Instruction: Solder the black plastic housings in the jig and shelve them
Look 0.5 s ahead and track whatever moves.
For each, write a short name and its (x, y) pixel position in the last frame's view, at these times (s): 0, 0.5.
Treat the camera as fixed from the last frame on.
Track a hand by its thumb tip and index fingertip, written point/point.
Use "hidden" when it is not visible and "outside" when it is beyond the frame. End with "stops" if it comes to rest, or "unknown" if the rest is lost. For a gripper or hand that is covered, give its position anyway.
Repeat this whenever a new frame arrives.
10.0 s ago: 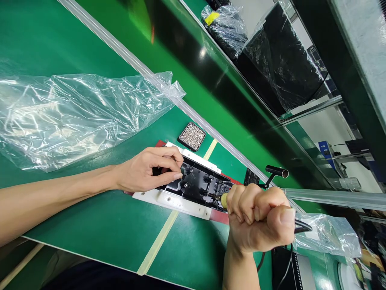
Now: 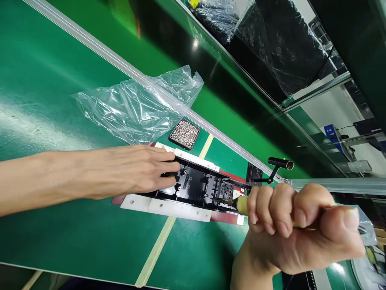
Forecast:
soldering iron with yellow grip: (244, 205) (231, 202)
right hand: (339, 203)/(308, 227) (305, 202)/(283, 221)

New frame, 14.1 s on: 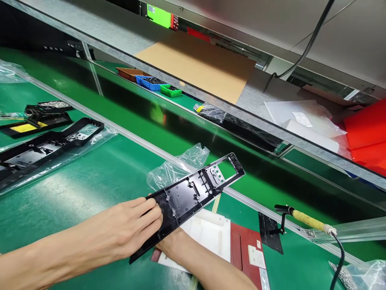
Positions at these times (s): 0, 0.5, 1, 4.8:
long black plastic housing: (186, 199) (195, 198) (224, 178) (254, 180)
clear plastic bag: (178, 167) (215, 167) (239, 167) (262, 190)
left hand: (152, 227)/(159, 221) (143, 229)/(171, 220) (184, 182)/(194, 187) unknown

